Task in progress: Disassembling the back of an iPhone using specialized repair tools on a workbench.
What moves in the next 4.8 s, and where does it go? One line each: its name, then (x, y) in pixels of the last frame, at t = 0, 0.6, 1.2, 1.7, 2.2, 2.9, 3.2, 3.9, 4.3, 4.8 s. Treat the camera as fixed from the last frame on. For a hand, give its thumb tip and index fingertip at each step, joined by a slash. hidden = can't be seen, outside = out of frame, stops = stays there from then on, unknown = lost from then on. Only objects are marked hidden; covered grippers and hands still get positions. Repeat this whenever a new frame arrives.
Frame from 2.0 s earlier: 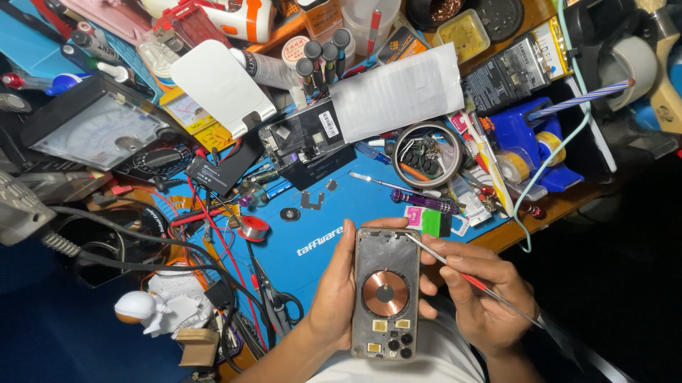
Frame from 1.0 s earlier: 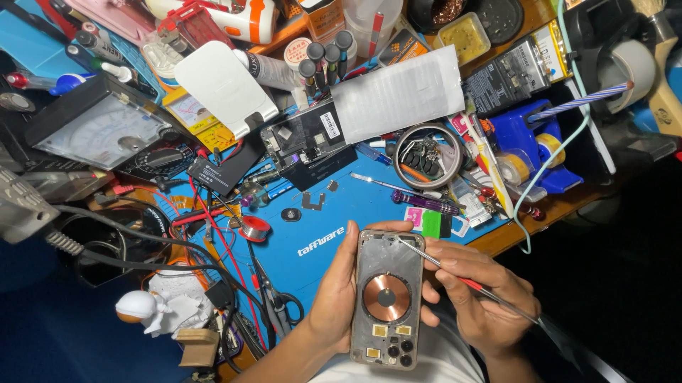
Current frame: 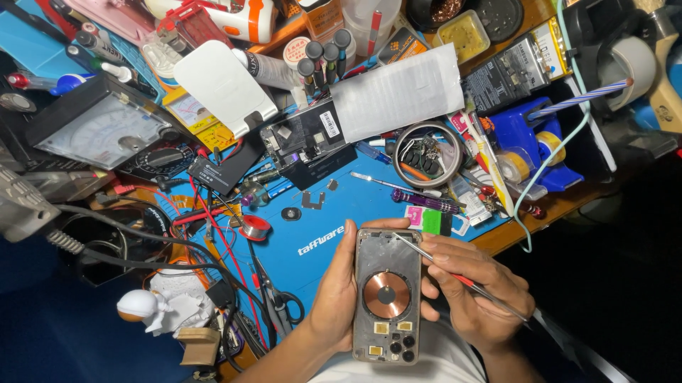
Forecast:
iPhone body with exposed copper coil: (387, 296) (387, 297) (387, 298) (388, 299) (387, 299) (395, 303) (394, 302) (391, 298) (377, 283) (366, 265)
metal tweezers with red band: (465, 281) (468, 285) (467, 285) (470, 287) (468, 287) (496, 255) (446, 243) (437, 234) (443, 240) (433, 292)
left hand: (351, 223)/(411, 226) (352, 224)/(412, 228) (352, 224)/(412, 229) (353, 225)/(414, 229) (354, 225)/(414, 230) (364, 233)/(415, 222) (365, 243)/(404, 212) (367, 246)/(407, 219) (344, 224)/(391, 210) (311, 212)/(357, 196)
right hand: (434, 267)/(437, 260) (440, 270)/(441, 263) (436, 270)/(437, 262) (443, 273)/(443, 266) (437, 273)/(438, 263) (466, 249)/(462, 223) (420, 256)/(412, 228) (413, 252)/(412, 232) (406, 260)/(412, 224) (394, 336)/(406, 290)

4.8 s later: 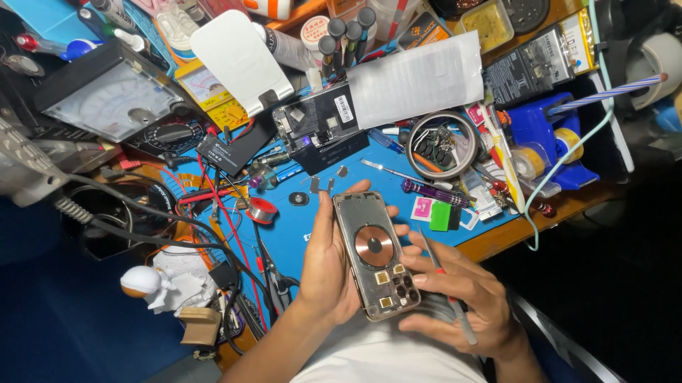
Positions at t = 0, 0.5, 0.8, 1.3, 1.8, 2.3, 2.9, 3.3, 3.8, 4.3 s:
iPhone body with exposed copper coil: (375, 254) (424, 237) (415, 234) (364, 243) (370, 234) (377, 237) (366, 243) (364, 248) (384, 257) (387, 259)
black iPhone screen assembly: hidden (424, 227) (422, 230) (379, 239) (375, 230) (386, 230) (404, 221) (416, 232) (430, 266) (429, 276)
metal tweezers with red band: (443, 283) (506, 246) (495, 212) (466, 216) (433, 246) (448, 243) (471, 259) (493, 259) (441, 211) (425, 216)
left hand: (322, 197)/(369, 184) (362, 210)/(409, 222) (352, 209)/(433, 222) (336, 215)/(417, 228) (388, 240)/(373, 198) (402, 255)/(384, 189) (357, 253)/(403, 214) (333, 248)/(419, 220) (355, 248)/(434, 238) (363, 245)/(439, 244)
right hand: (401, 325)/(417, 280) (460, 249)/(479, 232) (466, 206)/(462, 191) (424, 228)/(438, 204) (382, 281)/(402, 234) (399, 273)/(413, 231) (422, 264)/(441, 239) (454, 267)/(465, 234) (423, 237)/(426, 239) (412, 234)/(407, 240)

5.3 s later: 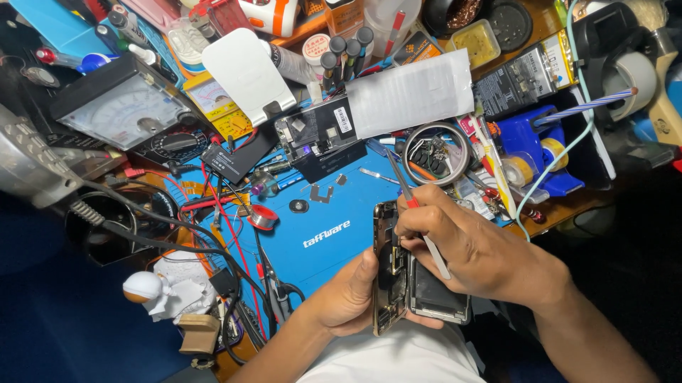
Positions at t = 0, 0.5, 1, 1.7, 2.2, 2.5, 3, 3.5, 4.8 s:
iPhone body with exposed copper coil: (389, 266) (382, 259) (386, 263) (380, 254) (379, 256) (383, 255) (377, 263) (387, 269) (388, 281)
black iPhone screen assembly: (434, 282) (426, 270) (430, 279) (428, 240) (426, 233) (430, 266) (411, 305) (417, 313) (433, 320)
metal tweezers with red band: (413, 206) (430, 208) (414, 202) (455, 229) (445, 254) (475, 246) (439, 265) (433, 269) (405, 269)
left hand: (372, 253)/(439, 251) (357, 245)/(425, 252) (369, 248)/(432, 256) (353, 241)/(429, 237) (359, 238)/(425, 242) (369, 220)/(435, 244) (385, 213)/(415, 260) (402, 211)/(405, 271) (410, 220)/(429, 282)
right hand: (415, 246)/(406, 231) (399, 236)/(410, 227) (405, 245)/(407, 234) (419, 266)/(439, 254) (403, 269)/(426, 270) (431, 263)/(464, 267) (421, 286)/(445, 292) (423, 282)/(425, 284) (424, 284)/(423, 290)

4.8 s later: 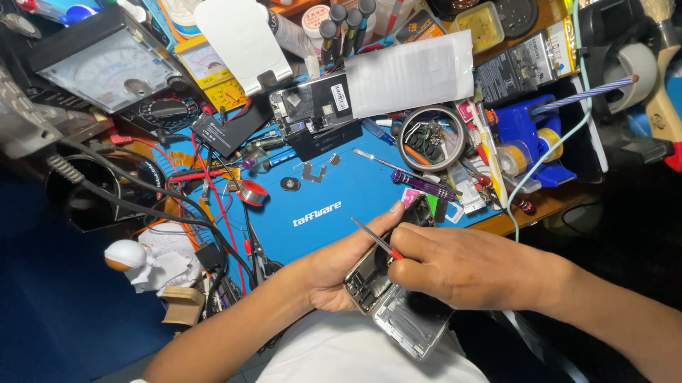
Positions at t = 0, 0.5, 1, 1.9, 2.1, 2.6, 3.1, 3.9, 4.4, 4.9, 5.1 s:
iPhone body with exposed copper coil: (378, 266) (384, 248) (338, 232) (317, 208) (315, 204) (311, 233) (321, 230) (315, 235) (315, 235) (329, 228) (338, 212)
black iPhone screen assembly: (421, 306) (423, 287) (388, 225) (419, 89) (425, 95) (342, 118) (410, 118) (342, 95) (342, 96) (353, 100) (353, 100)
metal tweezers with red band: (396, 255) (451, 221) (446, 248) (449, 109) (466, 120) (393, 118) (471, 120) (368, 89) (368, 84) (448, 121) (428, 195)
left hand: (404, 206)/(419, 269) (394, 203)/(428, 240) (320, 203)/(383, 204) (310, 201)/(305, 181) (298, 200)/(299, 181) (291, 217)/(300, 207) (302, 214)/(315, 197) (294, 217)/(304, 208) (297, 214)/(306, 208) (308, 210)/(322, 198) (319, 194)/(329, 191)
right hand: (414, 271)/(413, 277) (428, 257)/(449, 253) (399, 247)/(433, 251) (410, 98)/(441, 106) (424, 106)/(452, 118) (362, 112)/(384, 124) (440, 109)/(456, 120) (354, 87)/(367, 115) (354, 78)/(363, 104) (394, 126)/(422, 133) (391, 202)/(415, 197)

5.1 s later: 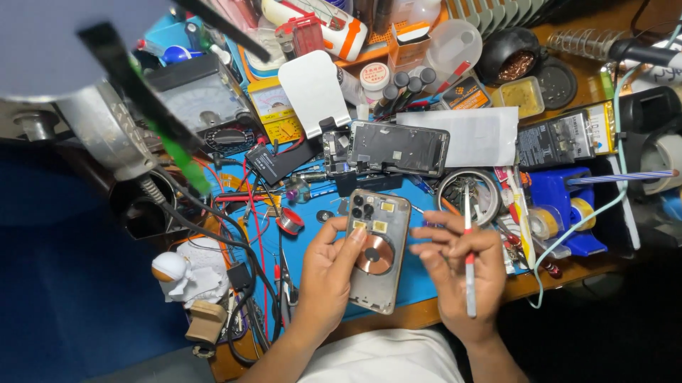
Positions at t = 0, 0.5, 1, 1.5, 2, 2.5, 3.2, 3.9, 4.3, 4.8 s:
iPhone body with exposed copper coil: (375, 251) (407, 248) (407, 263) (390, 272) (381, 261) (377, 260) (375, 266) (370, 271) stops
metal tweezers with red band: (469, 250) (475, 272) (482, 286) (496, 282) (471, 311) (449, 312) (446, 319) (441, 318) (441, 314) (436, 312)
left hand: (360, 232)/(368, 229) (370, 236)/(396, 224) (353, 223)/(411, 221) (348, 211)/(403, 202) (324, 205)/(385, 187) (314, 215)/(388, 189) (312, 226)/(383, 199) (309, 233)/(374, 207) stops
right hand: (431, 251)/(455, 250) (435, 267)/(458, 271) (439, 283)/(464, 289) (486, 278)/(492, 242) (450, 296)/(466, 287) (426, 288)/(434, 283) (421, 294)/(430, 287) (416, 293)/(424, 287) (415, 292)/(423, 286) (410, 290)/(419, 281)

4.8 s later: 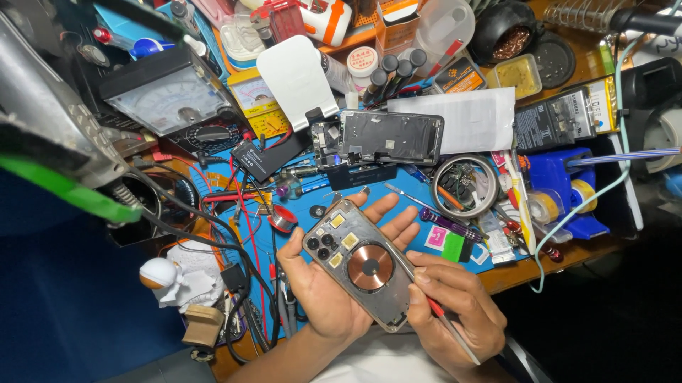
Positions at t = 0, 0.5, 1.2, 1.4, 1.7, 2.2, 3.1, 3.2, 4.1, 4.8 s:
metal tweezers with red band: (437, 309) (429, 297) (428, 298) (429, 304) (424, 301) (430, 306) (461, 310) (462, 312) (451, 308) (443, 306)
left hand: (299, 230)/(367, 198) (301, 230)/(369, 201) (302, 232)/(369, 202) (299, 230)/(368, 202) (299, 231)/(366, 202) (300, 233)/(367, 203) (275, 221)/(347, 189) (271, 224)/(347, 190) (278, 223)/(345, 198) (279, 223)/(341, 197)
right hand: (409, 287)/(418, 277) (404, 279)/(413, 270) (402, 279)/(410, 270) (404, 282)/(411, 275) (401, 281)/(408, 274) (403, 280)/(409, 273) (425, 291)/(440, 282) (424, 290)/(439, 283) (417, 281)/(425, 280) (412, 282)/(421, 282)

